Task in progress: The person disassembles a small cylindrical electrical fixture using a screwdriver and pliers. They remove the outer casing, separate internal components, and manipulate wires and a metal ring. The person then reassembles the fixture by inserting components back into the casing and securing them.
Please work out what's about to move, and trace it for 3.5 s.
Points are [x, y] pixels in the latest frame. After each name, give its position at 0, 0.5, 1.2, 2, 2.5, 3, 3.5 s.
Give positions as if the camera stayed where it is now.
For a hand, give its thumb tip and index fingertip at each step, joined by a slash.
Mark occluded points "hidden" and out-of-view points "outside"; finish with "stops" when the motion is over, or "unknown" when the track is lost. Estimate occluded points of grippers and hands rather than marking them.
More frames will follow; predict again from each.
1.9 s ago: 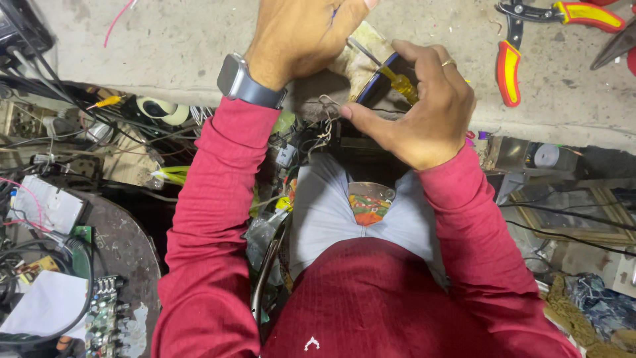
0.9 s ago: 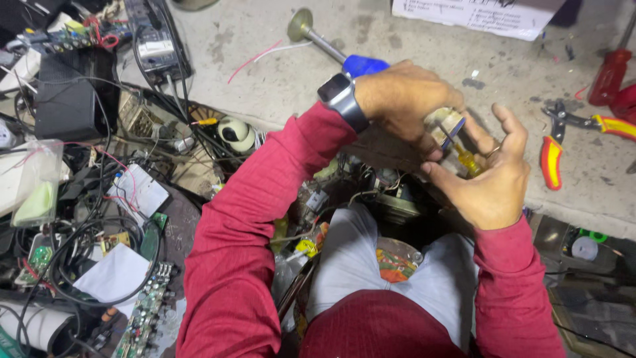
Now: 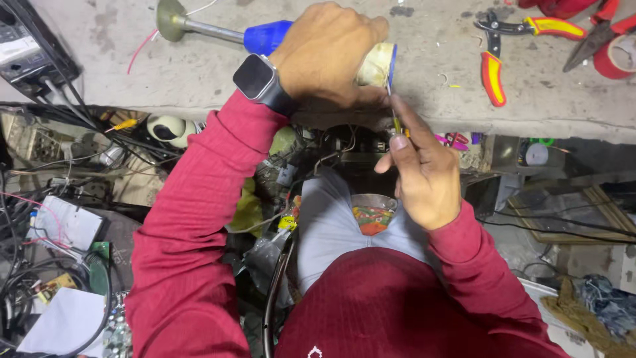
blue and cream hand blender: [313, 50] [304, 63] [303, 69] [300, 70] [306, 68] [302, 72] [306, 69]
yellow-handled screwdriver: [396, 121] [388, 109] [385, 97] [382, 77] hidden hidden hidden
blue plastic end cap: [392, 67] [386, 63] [382, 63] [380, 58] [385, 56] stops
left hand: [379, 95]/[364, 43] [384, 96]/[359, 47] [387, 94]/[356, 48] [388, 86]/[350, 50] [385, 83]/[358, 47] [379, 79]/[355, 42] [391, 92]/[355, 49]
right hand: [397, 139]/[396, 98] [389, 128]/[395, 87] [383, 139]/[395, 93] [371, 123]/[385, 80] [366, 126]/[384, 83] [366, 113]/[382, 68] [414, 40]/[435, 5]

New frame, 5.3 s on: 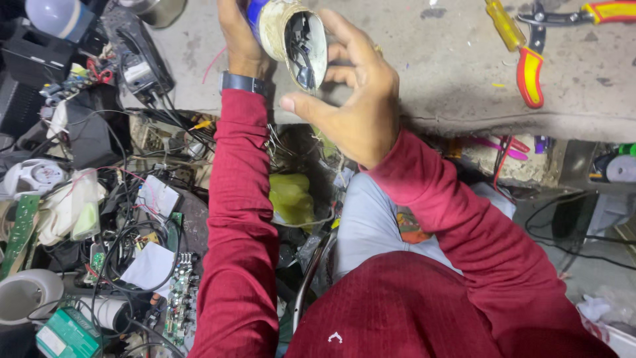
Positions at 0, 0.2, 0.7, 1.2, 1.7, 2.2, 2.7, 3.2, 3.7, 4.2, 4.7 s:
blue and cream hand blender: [275, 25] [259, 34] [255, 42] [271, 43] [279, 66] [247, 87] [257, 220] [389, 206] [436, 211] [425, 226] [430, 229]
left hand: outside outside outside outside [220, 19]/[270, 19] [188, 49]/[250, 34] [205, 170]/[261, 164] [378, 167]/[393, 182] [434, 171]/[439, 193] [439, 186]/[443, 212] [446, 195]/[442, 214]
right hand: [293, 98]/[327, 20] [273, 112]/[295, 15] [288, 124]/[280, 34] [271, 119]/[291, 18] [279, 124]/[282, 61] [234, 166]/[244, 73] [271, 333]/[253, 236] [402, 237]/[413, 179] [446, 237]/[479, 185] [427, 252]/[448, 203] [429, 255]/[449, 205]

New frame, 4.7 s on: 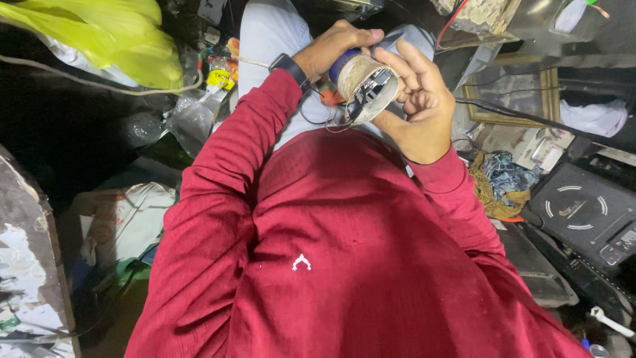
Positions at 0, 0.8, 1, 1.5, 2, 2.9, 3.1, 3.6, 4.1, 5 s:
blue and cream hand blender: [360, 80] [372, 75] [377, 81] [393, 80] [393, 82] [388, 85] [383, 83] [383, 80] [365, 68] [369, 91]
left hand: [378, 32]/[365, 60] outside/[388, 36] outside/[392, 56] [411, 6]/[403, 61] [417, 15]/[415, 41] [413, 7]/[398, 63] [408, 4]/[393, 63] [408, 2]/[395, 57] outside/[374, 28] [398, 21]/[388, 64]
right hand: [367, 114]/[402, 48] [380, 98]/[404, 49] [393, 96]/[403, 56] [433, 85]/[431, 54] [428, 83]/[429, 61] [430, 75]/[422, 62] [426, 73]/[415, 60] [426, 66]/[417, 50] [402, 46]/[420, 33] [407, 76]/[431, 54]

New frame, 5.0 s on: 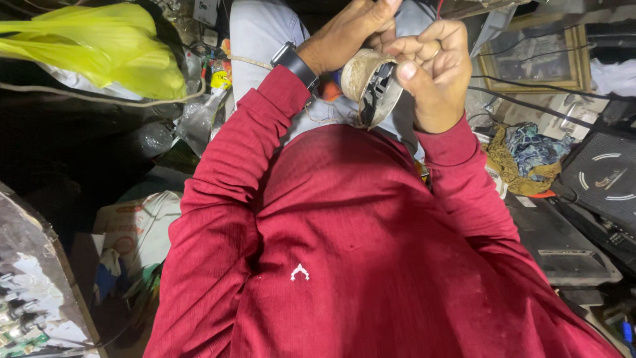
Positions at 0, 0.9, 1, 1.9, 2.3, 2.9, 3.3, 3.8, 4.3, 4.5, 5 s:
blue and cream hand blender: [366, 80] [371, 88] [371, 79] [349, 73] [298, 22] [298, 43] [305, 43] [321, 55] [404, 114] [425, 118] [426, 124]
left hand: outside/[385, 47] [397, 26]/[397, 60] [396, 41]/[392, 57] outside/[375, 38] outside [279, 52]/[280, 1] [308, 22]/outside [325, 60]/[325, 13] [433, 113]/[426, 65] [445, 131]/[446, 77] [451, 136]/[449, 91]
right hand: [403, 60]/[428, 32] [421, 78]/[431, 54] [410, 77]/[426, 53] [350, 94]/[380, 18] [304, 78]/[313, 1] [308, 104]/[332, 43] [316, 102]/[314, 59] [334, 120]/[326, 47] [447, 61]/[466, 34] [440, 88]/[460, 71] [429, 76]/[450, 69]

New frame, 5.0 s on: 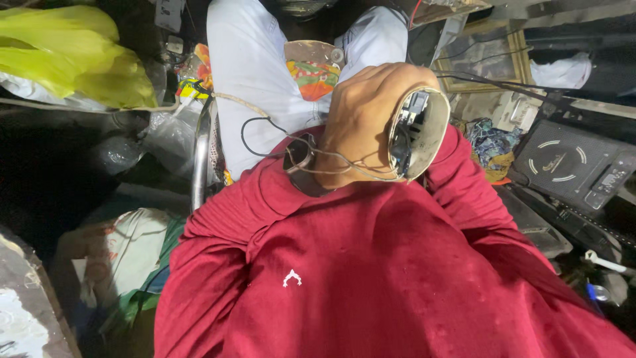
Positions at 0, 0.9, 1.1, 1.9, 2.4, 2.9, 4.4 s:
blue and cream hand blender: [407, 129] [351, 57] [346, 54] [342, 51] [338, 51] [335, 51] [352, 54]
left hand: [433, 140]/[429, 99] [394, 60]/[380, 18] [383, 61]/[367, 24] [379, 58]/[361, 23] [378, 53]/[358, 20] [375, 62]/[362, 25] [383, 56]/[355, 13]
right hand: [405, 85]/[424, 78] [324, 76]/[335, 37] [313, 85]/[326, 40] [309, 67]/[311, 51] [307, 68]/[307, 53] [307, 68]/[306, 51] [379, 71]/[371, 10]

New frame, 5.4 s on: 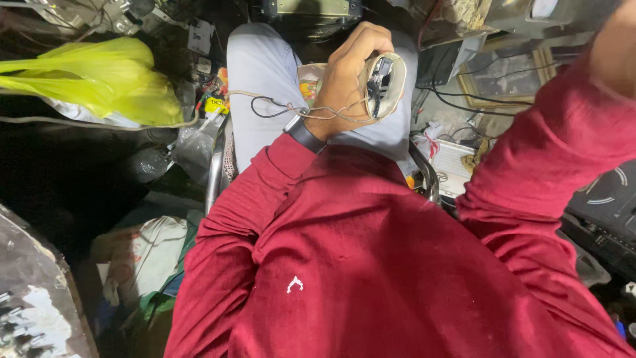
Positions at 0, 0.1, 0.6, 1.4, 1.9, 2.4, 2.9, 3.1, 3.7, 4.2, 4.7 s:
yellow-handled screwdriver: hidden [535, 17] [466, 34] [454, 44] [464, 46] [458, 45] [479, 49] [474, 54] [455, 63] [477, 37] [396, 95]
left hand: [403, 91]/[387, 53] [402, 93]/[387, 56] [405, 84]/[389, 55] [407, 77]/[393, 58] [407, 81]/[395, 60] [409, 93]/[391, 60] [413, 107]/[383, 8] [412, 102]/[388, 3] [412, 100]/[397, 22] [406, 101]/[388, 16] [406, 104]/[390, 6]
right hand: outside [633, 22]/[618, 8] [441, 55]/[496, 15] [423, 49]/[463, 33] [440, 50]/[477, 38] [424, 50]/[469, 38] [455, 45]/[492, 40] [452, 47]/[489, 42] [433, 56]/[473, 50] [475, 38]/[492, 25] [406, 92]/[394, 82]

